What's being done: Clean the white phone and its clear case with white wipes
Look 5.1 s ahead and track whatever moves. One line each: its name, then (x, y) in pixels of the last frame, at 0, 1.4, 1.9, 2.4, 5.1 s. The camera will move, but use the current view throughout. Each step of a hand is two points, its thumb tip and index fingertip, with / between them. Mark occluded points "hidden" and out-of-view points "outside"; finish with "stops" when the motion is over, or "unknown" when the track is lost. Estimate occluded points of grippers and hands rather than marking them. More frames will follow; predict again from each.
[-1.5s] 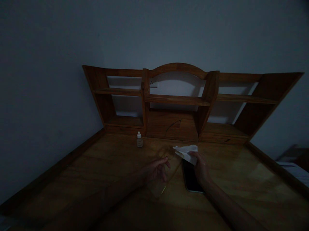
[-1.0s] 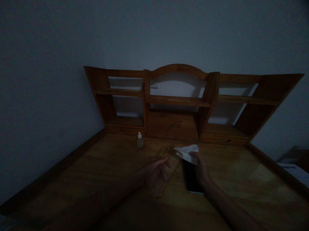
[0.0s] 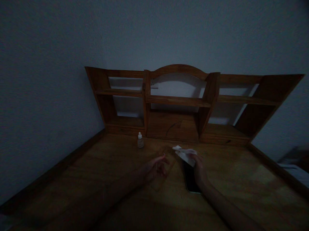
clear phone case: (163, 168) hidden (160, 168) (156, 163) (157, 160)
white phone with black screen: (192, 176) (192, 176) (192, 176) (192, 176) (177, 162)
white wipe: (186, 155) (179, 150) (182, 150) (192, 143) (194, 146)
right hand: (193, 155)/(187, 156) (182, 156)/(178, 148) (184, 153)/(180, 147) (194, 147)/(191, 146) (197, 151)/(194, 141)

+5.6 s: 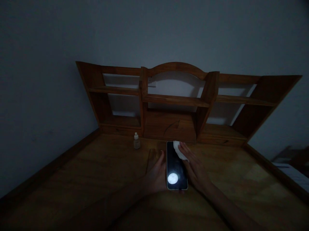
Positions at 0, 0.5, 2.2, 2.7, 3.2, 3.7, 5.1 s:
white wipe: (179, 151) (171, 159) (178, 156) stops
right hand: (184, 160)/(180, 147) (176, 171)/(169, 156) (180, 167)/(174, 150) (179, 168)/(173, 151) (174, 172)/(172, 152) (174, 171)/(174, 150) (175, 171)/(175, 149)

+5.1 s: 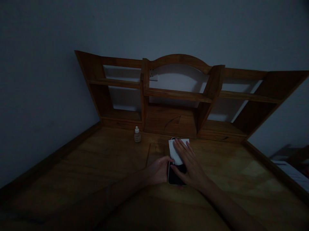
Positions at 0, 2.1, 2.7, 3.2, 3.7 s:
white wipe: (178, 151) (176, 151) (177, 151) (170, 158) (170, 164)
left hand: (175, 161)/(186, 159) (174, 151)/(186, 153) (172, 150)/(185, 152) (169, 147)/(181, 154) (170, 148)/(175, 155)
right hand: (174, 164)/(175, 143) (180, 162)/(175, 145) (182, 159)/(178, 144) (176, 163)/(168, 150) (176, 171)/(164, 159)

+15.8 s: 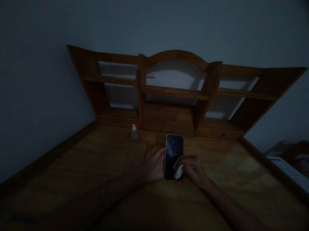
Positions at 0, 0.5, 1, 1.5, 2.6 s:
white wipe: (179, 171) (179, 158) (181, 142) (178, 146) (171, 176)
right hand: (182, 164)/(176, 172) (184, 157)/(176, 156) (183, 153)/(177, 142) (179, 157)/(172, 147) (175, 172)/(167, 180)

